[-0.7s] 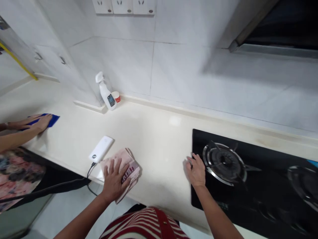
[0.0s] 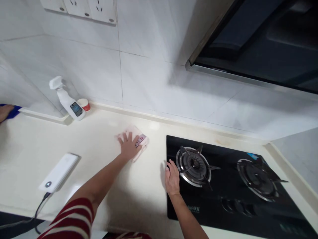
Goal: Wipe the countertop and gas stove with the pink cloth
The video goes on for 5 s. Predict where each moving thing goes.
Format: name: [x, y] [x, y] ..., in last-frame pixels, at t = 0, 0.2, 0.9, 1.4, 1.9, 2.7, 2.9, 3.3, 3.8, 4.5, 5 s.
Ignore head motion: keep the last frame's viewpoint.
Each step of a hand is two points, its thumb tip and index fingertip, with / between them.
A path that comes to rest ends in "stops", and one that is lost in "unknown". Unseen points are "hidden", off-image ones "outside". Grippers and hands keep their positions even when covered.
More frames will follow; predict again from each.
pink cloth with purple stripe: [133, 141] [149, 139] [153, 198] [147, 216] [128, 223] [144, 219] [173, 234] [138, 223] [186, 229] [161, 226] [217, 238]
left hand: [142, 145]/[138, 136] [158, 143]/[155, 134] [161, 223]/[163, 199] [95, 194]/[96, 182] [84, 197]/[88, 189] [95, 199]/[98, 188] [114, 210]/[118, 198] [112, 206]/[117, 194] stops
right hand: [167, 169]/[166, 163] [169, 169]/[168, 163] [168, 171]/[164, 167] [145, 215]/[142, 199] outside/[117, 219] outside/[138, 223] outside [132, 236]/[127, 223] outside/[184, 233] outside/[156, 224] outside/[214, 235]

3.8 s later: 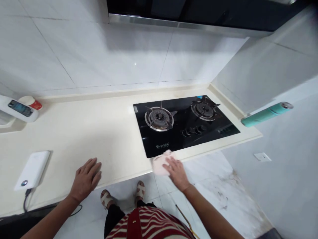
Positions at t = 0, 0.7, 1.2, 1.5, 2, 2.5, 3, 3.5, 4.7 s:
pink cloth with purple stripe: [163, 163] [143, 168] [182, 157] [189, 146] [181, 135] [149, 147] [141, 163] [154, 148] [138, 170]
right hand: [170, 171]/[162, 166] [143, 180]/[139, 169] [187, 165]/[180, 157] [193, 149]/[195, 139] [171, 131]/[174, 127] [139, 148]/[140, 144] [146, 151]/[143, 147] [150, 147]/[154, 139] [137, 180]/[129, 170]

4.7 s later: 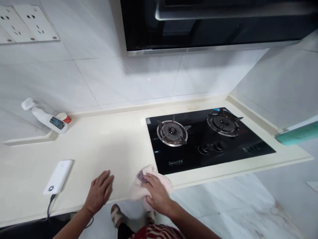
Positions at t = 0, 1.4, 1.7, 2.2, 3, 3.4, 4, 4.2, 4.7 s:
pink cloth with purple stripe: [150, 187] [127, 225] [124, 191] [131, 179] [131, 179] [133, 177] [117, 167] [93, 164] [82, 199]
left hand: [110, 185]/[114, 177] [110, 186]/[114, 177] [110, 188]/[113, 178] [108, 187]/[109, 175] [107, 186]/[108, 179] [134, 176]/[134, 168] [129, 172]/[127, 158] [104, 162]/[101, 152] [97, 204]/[96, 188]
right hand: [148, 198]/[141, 186] [128, 232]/[121, 225] [131, 202]/[122, 188] [153, 166]/[153, 158] [153, 167]/[153, 159] [153, 166]/[152, 159] [155, 167]/[154, 161] stops

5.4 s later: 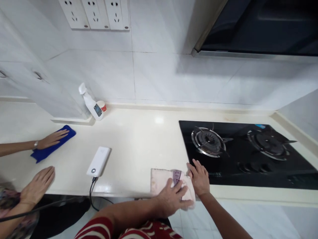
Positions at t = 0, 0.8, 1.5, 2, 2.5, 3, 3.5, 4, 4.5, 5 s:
pink cloth with purple stripe: [172, 187] [127, 188] [145, 155] [145, 155] [145, 155] [144, 155] [140, 144] [171, 123] [160, 150] [156, 160]
left hand: [181, 208]/[193, 203] [121, 196]/[132, 186] [137, 170]/[143, 161] [132, 173]/[132, 162] [132, 173]/[132, 162] [134, 173]/[129, 160] [133, 172]/[130, 159] stops
right hand: [191, 171]/[188, 164] [191, 169]/[187, 163] [189, 170]/[187, 163] [189, 172]/[186, 165] [187, 171]/[185, 164] [135, 167]/[129, 159] [133, 153]/[129, 144] [165, 122]/[166, 117] [154, 156]/[152, 146] [159, 153]/[155, 149]

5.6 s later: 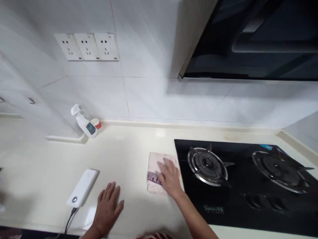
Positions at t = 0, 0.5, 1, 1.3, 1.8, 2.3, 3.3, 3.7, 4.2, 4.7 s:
pink cloth with purple stripe: [162, 173] [168, 149] [173, 168] [178, 203] [170, 188] [154, 143] [131, 183] [144, 152] [160, 152] [149, 184]
left hand: [120, 200]/[119, 187] [120, 200]/[119, 187] [120, 200]/[119, 186] [120, 200]/[119, 186] [120, 200]/[120, 188] [119, 202]/[119, 189] [124, 208]/[120, 188] [122, 205]/[120, 189] [121, 204]/[120, 189] [120, 203]/[120, 190]
right hand: [158, 174]/[159, 165] [161, 146]/[162, 141] [165, 168]/[168, 159] [171, 212]/[171, 196] [159, 190]/[161, 178] [146, 141]/[152, 137] [124, 197]/[118, 184] [137, 155]/[138, 148] [154, 154]/[156, 147] [138, 204]/[140, 182]

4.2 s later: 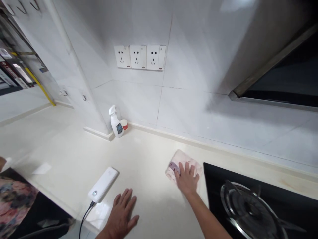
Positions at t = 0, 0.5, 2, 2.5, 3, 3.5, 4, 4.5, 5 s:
pink cloth with purple stripe: [184, 171] [168, 205] [177, 211] [178, 200] [172, 176] [167, 194] [189, 171] [187, 202] [184, 237]
left hand: [135, 214]/[137, 198] [135, 213]/[136, 198] [134, 212]/[136, 198] [135, 211]/[137, 197] [135, 213]/[137, 198] [134, 213]/[137, 197] [134, 212]/[137, 196] [135, 210]/[136, 196] [109, 219]/[114, 210]
right hand: [177, 171]/[180, 163] [153, 223]/[159, 198] [195, 204]/[184, 200] [175, 211]/[176, 197] [164, 175]/[169, 165] [161, 200]/[161, 186] [183, 170]/[187, 164] [179, 199]/[185, 190] [174, 237]/[184, 226]

